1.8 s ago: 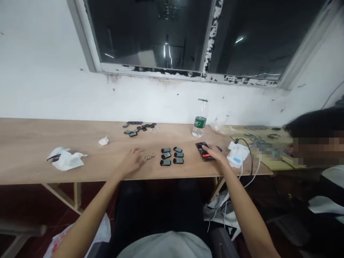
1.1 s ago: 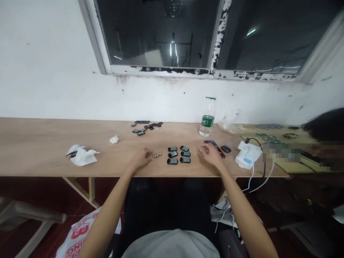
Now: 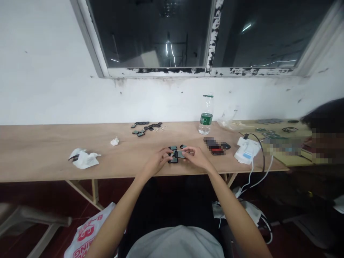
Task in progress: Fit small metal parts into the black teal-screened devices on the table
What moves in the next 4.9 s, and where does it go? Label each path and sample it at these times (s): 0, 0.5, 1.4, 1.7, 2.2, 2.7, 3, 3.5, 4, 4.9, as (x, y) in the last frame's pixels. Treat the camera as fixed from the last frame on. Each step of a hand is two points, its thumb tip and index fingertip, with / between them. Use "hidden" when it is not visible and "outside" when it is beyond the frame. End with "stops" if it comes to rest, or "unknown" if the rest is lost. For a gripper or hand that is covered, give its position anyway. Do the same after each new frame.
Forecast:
black teal-screened device: (180, 154) (177, 155) (188, 158) (186, 159) hidden hidden hidden hidden (186, 159) (186, 159)
black teal-screened device: (173, 161) (173, 161) (173, 161) (173, 161) (173, 159) (175, 154) (174, 156) (173, 158) (173, 160) (175, 161)
black teal-screened device: (185, 152) (185, 152) (185, 152) (185, 152) hidden hidden hidden hidden hidden (194, 152)
small metal part: (161, 156) (173, 155) hidden hidden hidden hidden hidden hidden hidden hidden
small metal part: (154, 156) (154, 156) (154, 156) (154, 155) (153, 156) (167, 154) (169, 156) (169, 158) hidden hidden
left hand: (172, 157)/(173, 154) (174, 157)/(175, 155) (162, 155)/(162, 152) (157, 157)/(158, 154) (156, 157)/(155, 158) (168, 157)/(170, 154) (171, 157)/(172, 154) (172, 162)/(168, 157) (172, 164)/(173, 159) (155, 158)/(154, 152)
right hand: (181, 153)/(180, 153) (178, 153)/(177, 153) (189, 155)/(187, 157) (188, 155)/(189, 156) (174, 162)/(175, 160) (176, 154)/(176, 152) (174, 155)/(174, 153) (173, 158)/(171, 155) (183, 151)/(180, 151) (194, 155)/(195, 153)

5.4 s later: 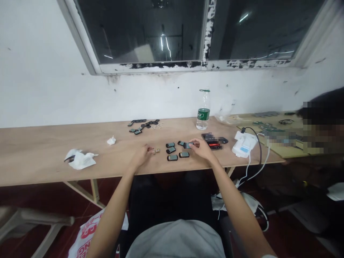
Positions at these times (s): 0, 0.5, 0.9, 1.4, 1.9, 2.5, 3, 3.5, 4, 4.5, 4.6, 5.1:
black teal-screened device: (188, 145) (177, 149) (175, 151) (185, 147) (183, 150) hidden hidden hidden hidden hidden hidden (184, 150)
small metal part: (152, 151) (172, 149) (171, 151) hidden hidden hidden hidden hidden hidden hidden hidden hidden
small metal part: (155, 152) hidden hidden hidden (153, 152) (153, 152) (166, 150) (168, 150) (167, 149) hidden hidden hidden
left hand: (155, 151)/(154, 152) (171, 151)/(174, 149) (173, 154)/(172, 148) (160, 149)/(160, 146) (154, 153)/(154, 153) (154, 153)/(154, 153) (166, 151)/(168, 149) (167, 152)/(170, 149) (169, 152)/(168, 147) (172, 153)/(172, 146) (171, 151)/(172, 146) (171, 151)/(174, 148)
right hand: (189, 145)/(189, 144) (175, 148)/(176, 147) (174, 151)/(175, 149) (185, 144)/(188, 144) (185, 145)/(184, 144) (170, 150)/(174, 151) (174, 147)/(174, 148) (173, 146)/(175, 146) (173, 146)/(174, 146) (173, 149)/(172, 144) (177, 146)/(176, 143) (183, 143)/(186, 147)

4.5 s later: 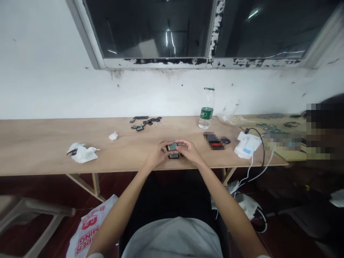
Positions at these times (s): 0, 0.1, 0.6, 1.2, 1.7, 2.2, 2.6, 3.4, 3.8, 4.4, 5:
black teal-screened device: hidden hidden (184, 142) (179, 135) (178, 135) (180, 136) (179, 138) (181, 140) stops
black teal-screened device: (172, 143) (172, 143) (172, 143) (172, 143) (172, 143) (172, 143) (172, 143) (172, 142) (175, 130) (173, 130) (173, 133)
small metal part: hidden hidden hidden (158, 148) (173, 134) (175, 135) (175, 137) hidden hidden hidden hidden
small metal part: (160, 149) (160, 149) (160, 149) (160, 149) hidden hidden hidden (161, 145) (170, 130) (170, 131) (169, 135)
left hand: (174, 151)/(174, 144) (172, 149)/(174, 144) (173, 149)/(175, 146) (161, 150)/(160, 148) (173, 135)/(174, 135) (178, 137)/(177, 136) (178, 138)/(175, 136) (165, 147)/(162, 145) (173, 131)/(173, 131) (170, 131)/(171, 132) (173, 136)/(174, 134)
right hand: (175, 147)/(174, 142) (179, 144)/(177, 141) (184, 141)/(188, 146) (180, 135)/(182, 134) (178, 134)/(179, 135) (179, 134)/(180, 134) (180, 134)/(179, 134) (173, 144)/(175, 142) (175, 131)/(177, 131) (173, 130)/(173, 131) (177, 131)/(175, 133)

